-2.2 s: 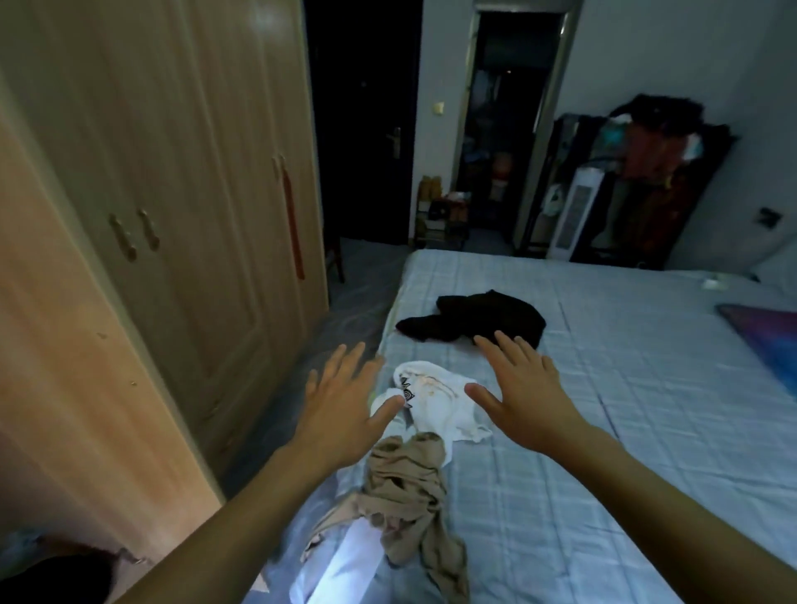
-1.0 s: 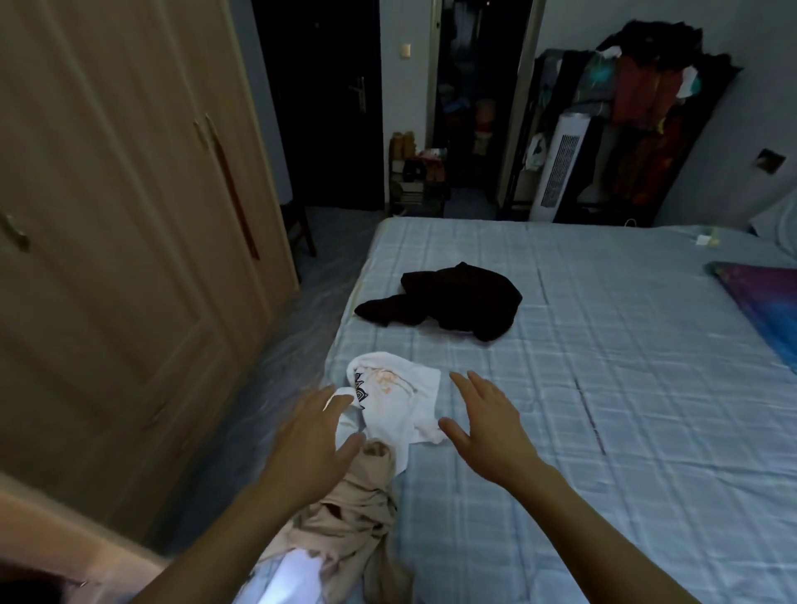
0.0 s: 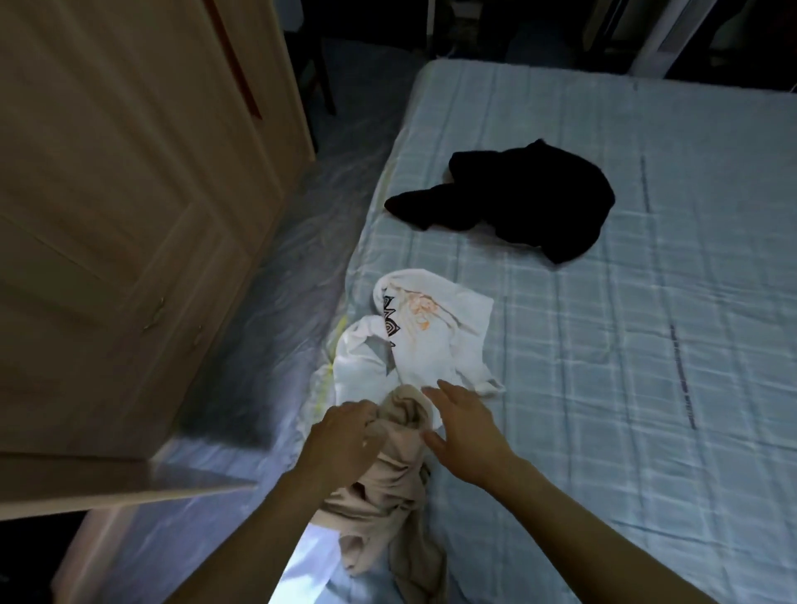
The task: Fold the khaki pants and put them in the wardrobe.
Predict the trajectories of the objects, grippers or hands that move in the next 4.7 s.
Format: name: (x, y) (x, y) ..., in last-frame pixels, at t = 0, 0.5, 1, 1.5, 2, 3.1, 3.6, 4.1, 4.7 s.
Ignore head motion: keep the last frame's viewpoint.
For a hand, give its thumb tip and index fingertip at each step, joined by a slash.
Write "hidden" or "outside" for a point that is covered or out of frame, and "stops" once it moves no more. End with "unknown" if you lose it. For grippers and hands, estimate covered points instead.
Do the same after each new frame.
khaki long-sleeved garment: (386, 486) (389, 487) (431, 418) (647, 311) outside outside outside outside (741, 448)
left hand: (385, 430)/(378, 408) (379, 468)/(378, 442) (421, 346)/(427, 337) (681, 223)/(698, 211) outside outside outside unknown
right hand: (421, 428)/(425, 383) (415, 449)/(410, 442) (495, 320)/(492, 327) outside outside outside unknown

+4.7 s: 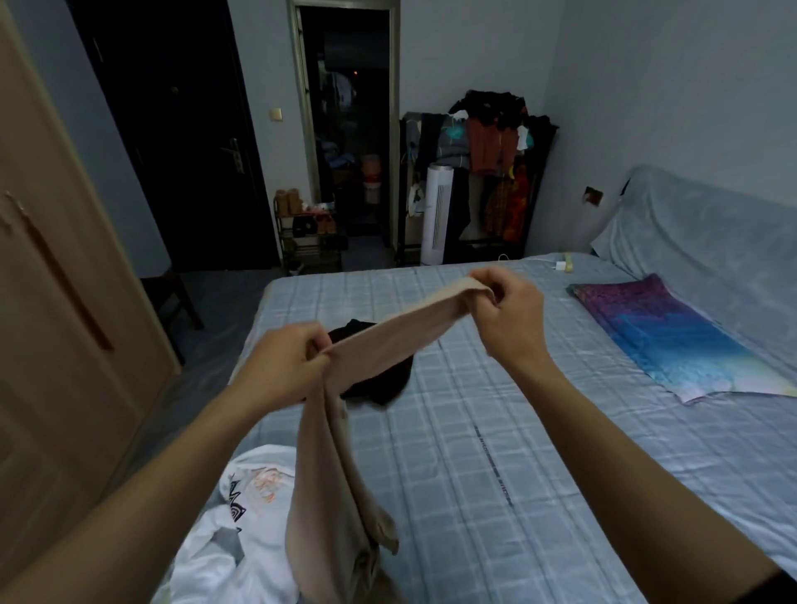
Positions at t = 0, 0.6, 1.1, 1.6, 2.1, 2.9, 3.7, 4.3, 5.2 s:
khaki long-sleeved garment: (334, 479) (373, 461) (384, 459) (392, 443) (437, 458) (418, 446) (426, 472) (397, 436) (434, 458)
left hand: (326, 356)/(332, 358) (392, 325)/(385, 344) (393, 317)/(378, 342) (383, 296)/(374, 313) (461, 370)/(448, 331) (397, 308)/(397, 312) (410, 345)/(414, 345) (334, 295)/(340, 301) (390, 345)/(397, 341)
right hand: (474, 290)/(460, 285) (427, 316)/(426, 304) (450, 385)/(474, 370) (432, 414)/(437, 420) (430, 361)/(426, 351) (451, 370)/(451, 379) (408, 349)/(409, 355) (457, 361)/(453, 368) (443, 339)/(440, 336)

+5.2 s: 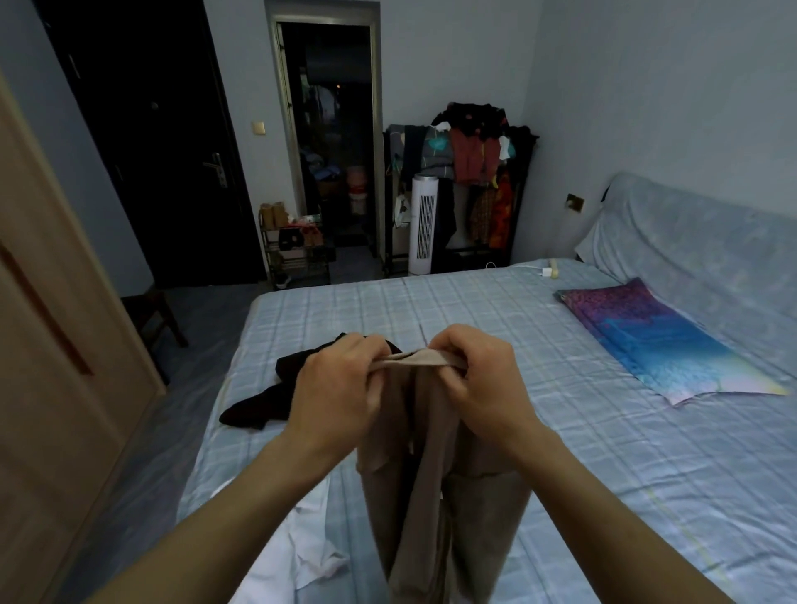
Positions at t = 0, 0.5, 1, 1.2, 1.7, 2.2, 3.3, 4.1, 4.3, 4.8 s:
khaki long-sleeved garment: (430, 486) (377, 480) (372, 415) (375, 391) (380, 400) (385, 360) (342, 428) (326, 409) (321, 424) (304, 432)
left hand: (380, 367)/(387, 363) (316, 363)/(328, 358) (266, 277)/(267, 281) (255, 244)/(257, 244) (238, 248)/(244, 246) (374, 199)/(370, 174) (340, 263)/(340, 267) (269, 246)/(266, 252) (268, 248)/(268, 254) (261, 280)/(258, 274)
right hand: (434, 359)/(431, 357) (442, 400)/(445, 400) (454, 280)/(448, 288) (455, 243)/(445, 250) (466, 249)/(456, 251) (360, 201)/(376, 178) (360, 370)/(377, 334) (339, 413)/(363, 378) (343, 420)/(370, 396) (345, 424)/(346, 430)

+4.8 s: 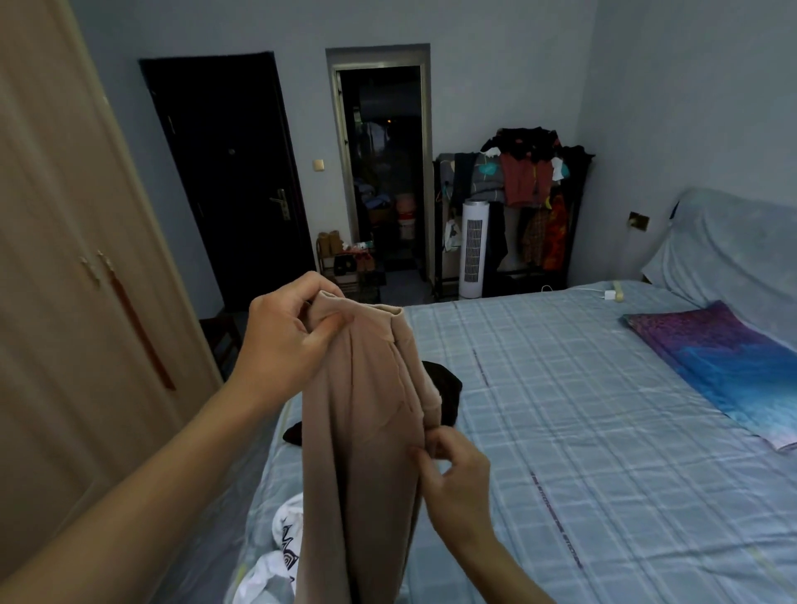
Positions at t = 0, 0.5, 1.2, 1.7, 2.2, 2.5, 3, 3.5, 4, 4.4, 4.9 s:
khaki long-sleeved garment: (364, 455) (443, 503) (450, 449) (462, 393) outside outside outside stops
left hand: (350, 312)/(348, 307) (350, 382)/(362, 381) (387, 313)/(402, 307) (392, 368)/(408, 359) outside outside outside (446, 579)/(434, 544) (442, 550)/(434, 522) (443, 552)/(434, 522) (526, 592)/(526, 568)
right hand: (417, 450)/(420, 456) (530, 394)/(518, 392) (514, 330)/(508, 327) (526, 343)/(521, 349) outside outside outside (444, 561)/(444, 532) (448, 544)/(449, 516) (462, 543)/(462, 520) (547, 599)/(537, 589)

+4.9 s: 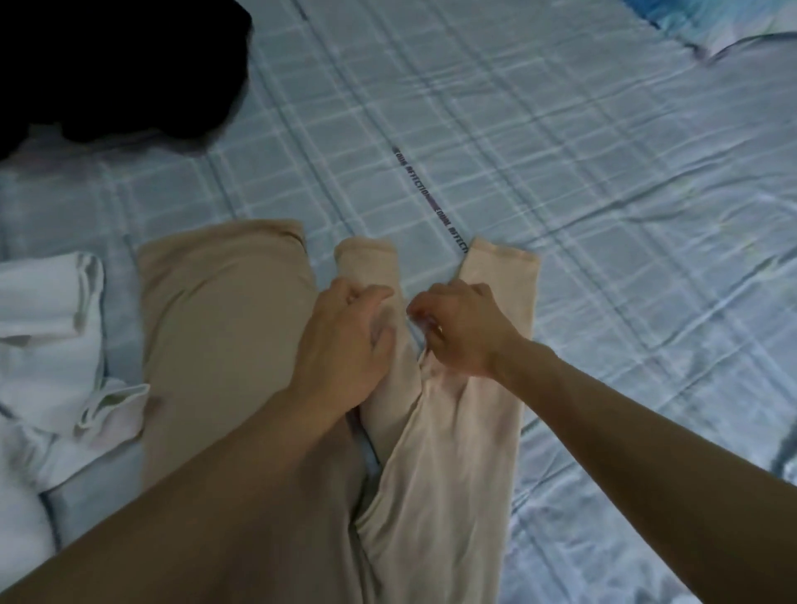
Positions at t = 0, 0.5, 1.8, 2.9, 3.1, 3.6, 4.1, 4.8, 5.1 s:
khaki long-sleeved garment: (336, 461) (342, 445) (366, 481) (384, 436) (374, 435) (382, 452) (310, 426) (297, 431) (283, 428)
left hand: (393, 327)/(390, 291) (385, 292)/(379, 282) (437, 325)/(454, 300) (480, 238)/(467, 189) (450, 255)/(444, 223) (535, 239)/(524, 232) (336, 196)/(342, 178) (159, 334)/(154, 300) (122, 332)/(116, 297)
right hand: (428, 324)/(410, 314) (456, 305)/(487, 318) (507, 212)/(537, 239) (525, 239)/(546, 205) (512, 270)/(556, 251) (503, 240)/(513, 219) (359, 233)/(317, 148) (219, 375)/(243, 333) (186, 436)/(205, 390)

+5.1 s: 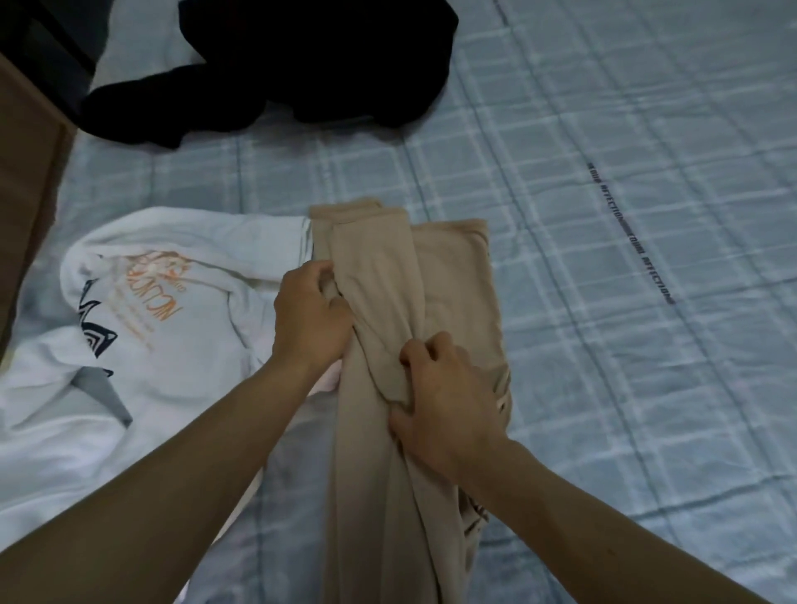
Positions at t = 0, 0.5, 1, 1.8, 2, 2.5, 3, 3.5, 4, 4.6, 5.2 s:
khaki long-sleeved garment: (386, 411) (406, 421) (410, 421) (441, 448) (445, 444) (430, 454) (421, 436) (432, 420) (437, 423) (436, 438) (458, 481)
left hand: (337, 296)/(334, 264) (376, 270)/(359, 266) (383, 235)/(371, 231) (403, 311)/(388, 297) (407, 268)/(387, 244) (393, 303)/(397, 287) (354, 283)/(362, 274) (410, 228)/(387, 186) (411, 291)/(402, 257) (401, 314)/(381, 292) (445, 390)/(430, 334)
right hand: (384, 404)/(402, 366) (415, 419)/(432, 410) (413, 433)/(443, 358) (519, 469)/(534, 481) (516, 424)/(525, 422) (407, 380)/(424, 355) (420, 274)/(418, 289) (469, 254)/(468, 234) (456, 328)/(463, 282) (462, 334)/(481, 285) (508, 433)/(512, 387)

